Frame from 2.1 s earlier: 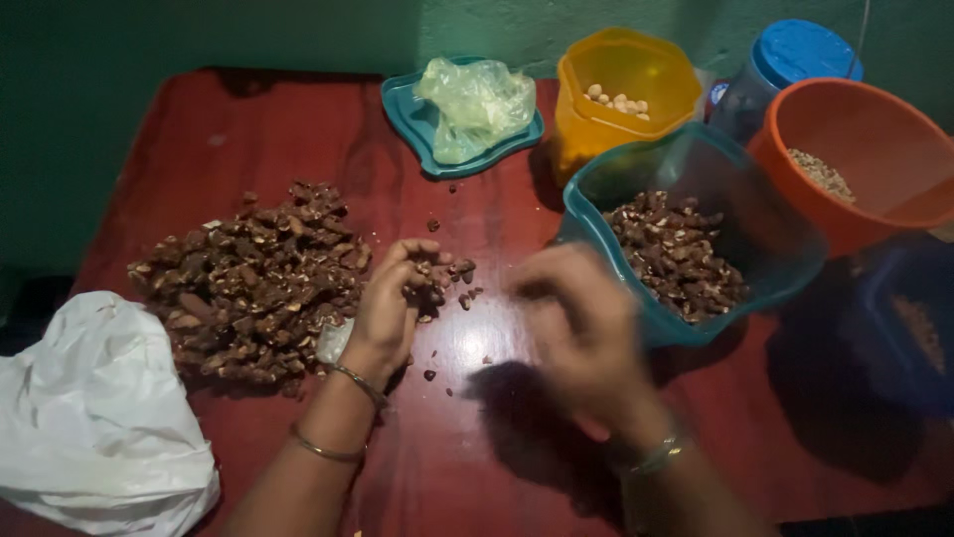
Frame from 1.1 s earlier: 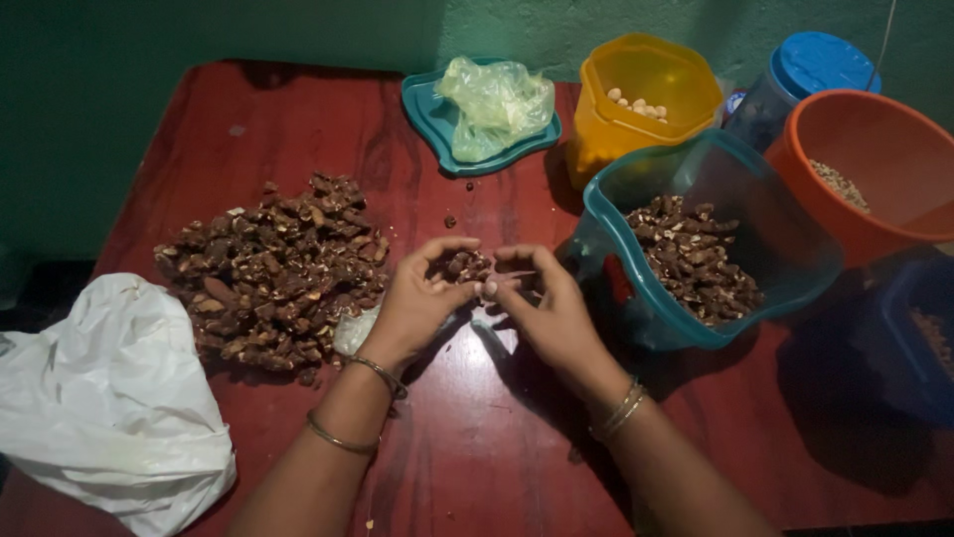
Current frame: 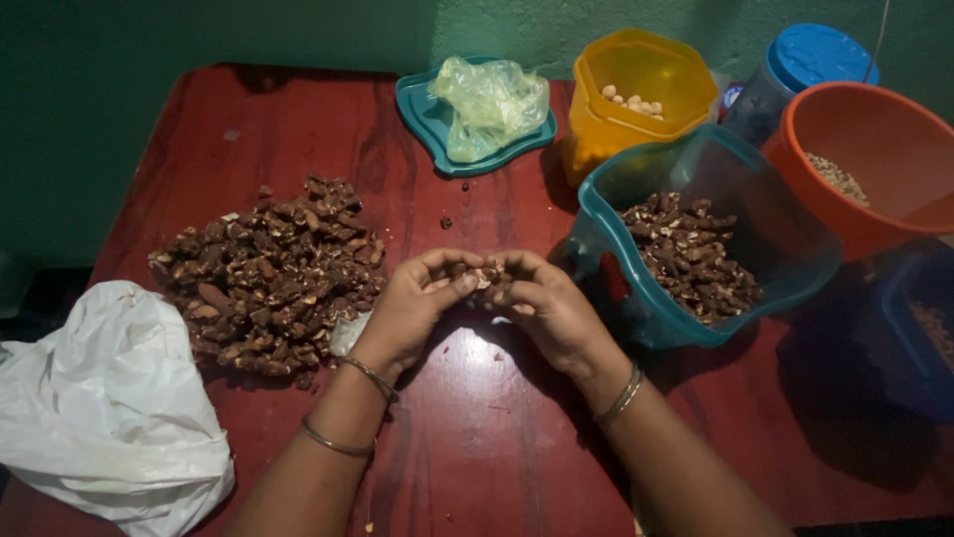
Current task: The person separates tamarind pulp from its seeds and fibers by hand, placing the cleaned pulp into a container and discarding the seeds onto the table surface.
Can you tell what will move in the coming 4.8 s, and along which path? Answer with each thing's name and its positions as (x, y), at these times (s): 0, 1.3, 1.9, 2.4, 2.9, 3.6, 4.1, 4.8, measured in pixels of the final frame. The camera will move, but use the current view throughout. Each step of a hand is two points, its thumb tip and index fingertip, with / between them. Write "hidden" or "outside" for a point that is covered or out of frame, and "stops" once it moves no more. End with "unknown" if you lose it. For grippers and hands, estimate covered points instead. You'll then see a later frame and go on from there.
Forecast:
left hand: (472, 281)/(479, 260) (467, 272)/(470, 257) (467, 273)/(468, 254) (475, 278)/(467, 252) (487, 291)/(481, 258) (476, 283)/(485, 225) (479, 278)/(479, 252) (472, 272)/(482, 247)
right hand: (503, 287)/(493, 264) (502, 264)/(481, 269) (510, 263)/(486, 268) (518, 267)/(503, 257) (501, 273)/(500, 263) (491, 283)/(490, 272) (496, 272)/(488, 262) (496, 274)/(490, 263)

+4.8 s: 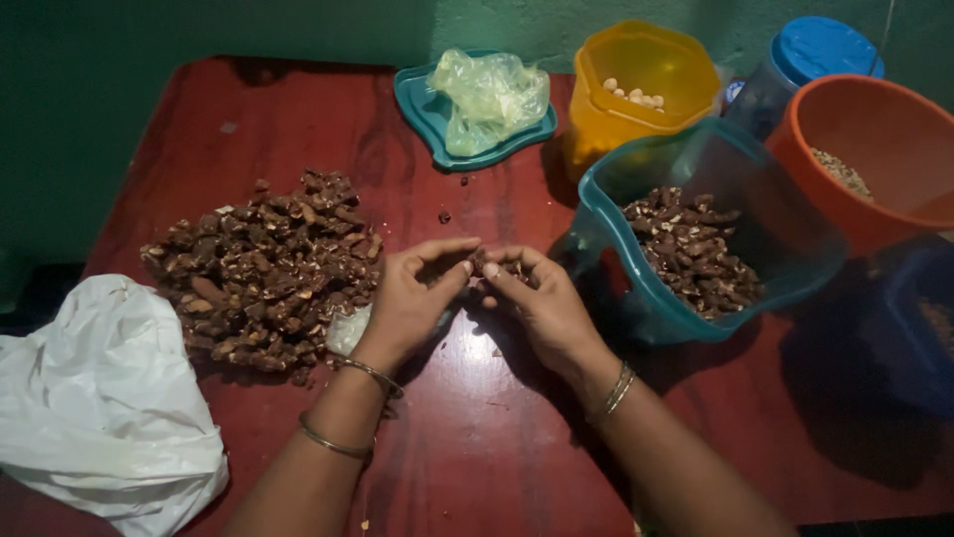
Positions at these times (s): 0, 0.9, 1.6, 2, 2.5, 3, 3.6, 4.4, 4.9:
handful of tamarind pulp: (483, 268) (487, 269) (482, 271) (482, 277) (482, 269) (484, 270) (479, 273) (485, 272) (517, 271)
left hand: (468, 268)/(479, 243) (476, 275)/(469, 272) (463, 272)/(467, 273) (467, 263)/(478, 263) (470, 274)/(473, 251) (475, 279)/(475, 258) (472, 289)/(472, 270) (471, 283)/(475, 265) (476, 280)/(484, 254)
right hand: (493, 270)/(487, 259) (498, 261)/(494, 249) (487, 273)/(479, 261) (500, 263)/(491, 254) (494, 270)/(492, 252) (495, 270)/(490, 255) (486, 282)/(482, 270) (496, 268)/(490, 259) (533, 242)/(516, 243)

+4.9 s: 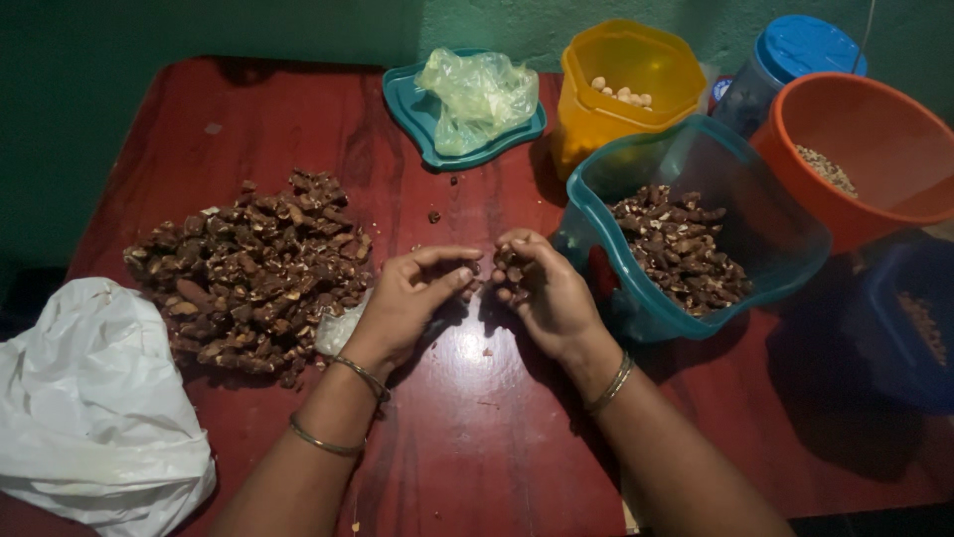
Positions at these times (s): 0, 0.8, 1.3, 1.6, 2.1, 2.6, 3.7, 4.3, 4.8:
handful of tamarind pulp: (508, 270) (469, 275) (471, 273) (471, 273) (514, 262) (676, 217) hidden hidden hidden
handful of small tamarind bits: hidden hidden hidden hidden hidden (456, 279) (456, 279) (452, 275) (417, 264)
left hand: (468, 279)/(476, 253) (456, 270)/(463, 258) (457, 284)/(467, 279) (452, 270)/(459, 266) (438, 270)/(461, 257) (391, 252)/(435, 231) (405, 253)/(423, 226) (394, 248)/(406, 211) (389, 246)/(404, 207)
right hand: (524, 241)/(508, 242) (477, 271)/(468, 266) (479, 286)/(472, 284) (474, 280)/(469, 274) (497, 253)/(496, 251) (644, 192)/(635, 175) (696, 202)/(697, 176) (443, 305)/(458, 242) (419, 301)/(419, 241)

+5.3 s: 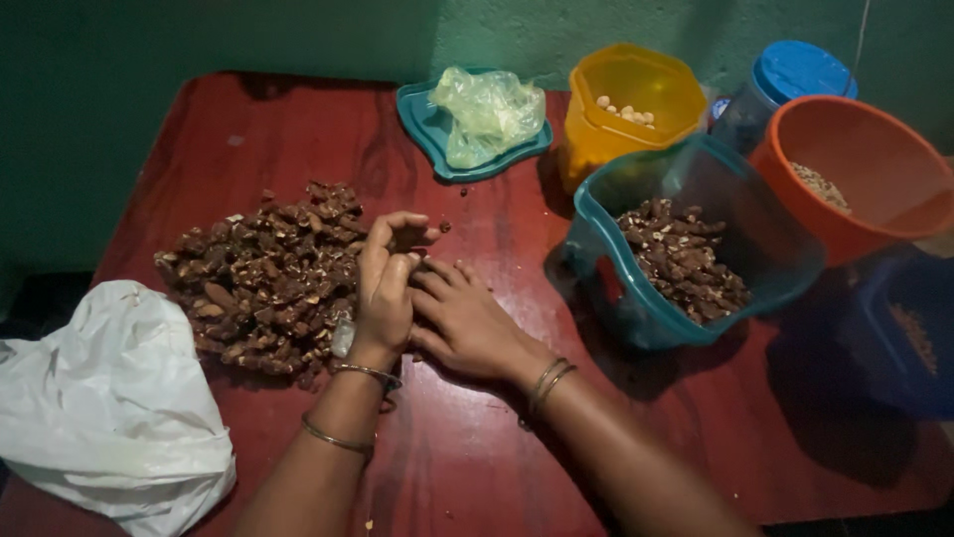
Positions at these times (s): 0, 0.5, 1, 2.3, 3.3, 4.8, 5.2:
handful of small tamarind bits: (437, 302) (447, 330) (471, 308) (471, 293) (482, 296) (465, 300) (471, 295)
left hand: (405, 256)/(421, 220) (398, 261)/(418, 228) (451, 293)/(457, 273) (474, 309)/(464, 287) (468, 294)/(485, 264) (483, 293)/(479, 282) (461, 266)/(463, 262)
right hand: (408, 337)/(403, 294) (438, 337)/(442, 324) (502, 280)/(503, 265) (483, 316)/(469, 278) (473, 319)/(461, 278) (518, 243)/(457, 281) (483, 274)/(461, 275)

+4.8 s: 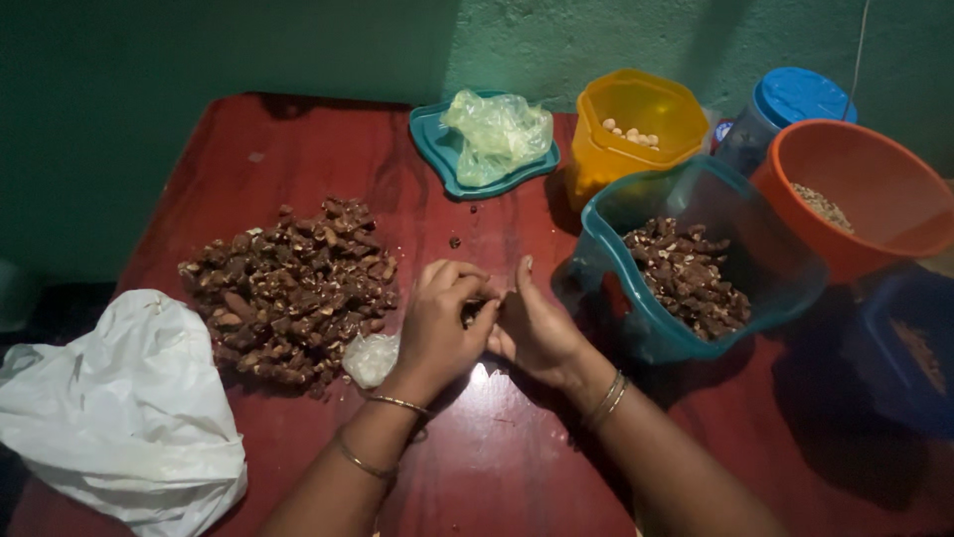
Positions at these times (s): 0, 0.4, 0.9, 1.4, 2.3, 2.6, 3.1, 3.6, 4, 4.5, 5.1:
small crumpled clear plastic wrapper: (371, 359) (371, 359) (371, 359) (371, 359) (371, 359) (371, 359) (371, 359) (401, 342) (355, 469) hidden hidden
handful of small tamarind bits: (477, 312) (482, 307) (477, 313) (492, 309) (731, 233) hidden hidden hidden hidden hidden hidden
left hand: (495, 305)/(490, 294) (474, 279)/(475, 275) (472, 280)/(475, 277) (450, 264)/(449, 248) (426, 253)/(439, 242) (431, 252)/(420, 223) (397, 271)/(396, 239) (391, 357)/(387, 327) (338, 445)/(347, 412) (316, 434)/(288, 384) (370, 349)/(364, 297)
right hand: (528, 258)/(468, 293) (494, 286)/(472, 288) (481, 303)/(476, 302) (507, 287)/(482, 288) (775, 200)/(737, 180) (744, 272)/(736, 260) (498, 355)/(497, 343) (509, 353)/(509, 342) (506, 360)/(506, 348) stops

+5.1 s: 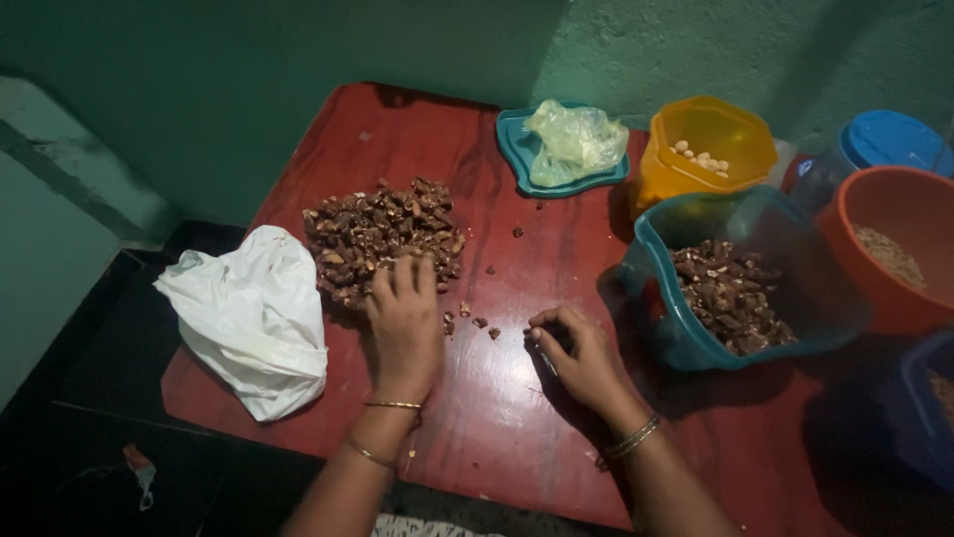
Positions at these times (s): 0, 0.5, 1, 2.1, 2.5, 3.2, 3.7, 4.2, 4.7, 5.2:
clump of tamarind pieces: hidden hidden (431, 283) (459, 288) (504, 297) (513, 275) (532, 269) (527, 269) stops
left hand: (421, 299)/(424, 254) (462, 304)/(468, 277) (448, 299)/(445, 260) (476, 303)/(483, 264) (487, 241)/(490, 209) (513, 289)/(519, 238) (525, 274)/(510, 254) (526, 277)/(522, 262) (510, 274)/(506, 260) (504, 264)/(516, 243)
right hand: (536, 335)/(538, 324) (533, 336)/(537, 324) (532, 336)/(536, 324) (531, 335)/(533, 324) (535, 329)/(537, 321) (538, 303)/(550, 274) (529, 283)/(547, 247) (526, 285)/(538, 253) stops

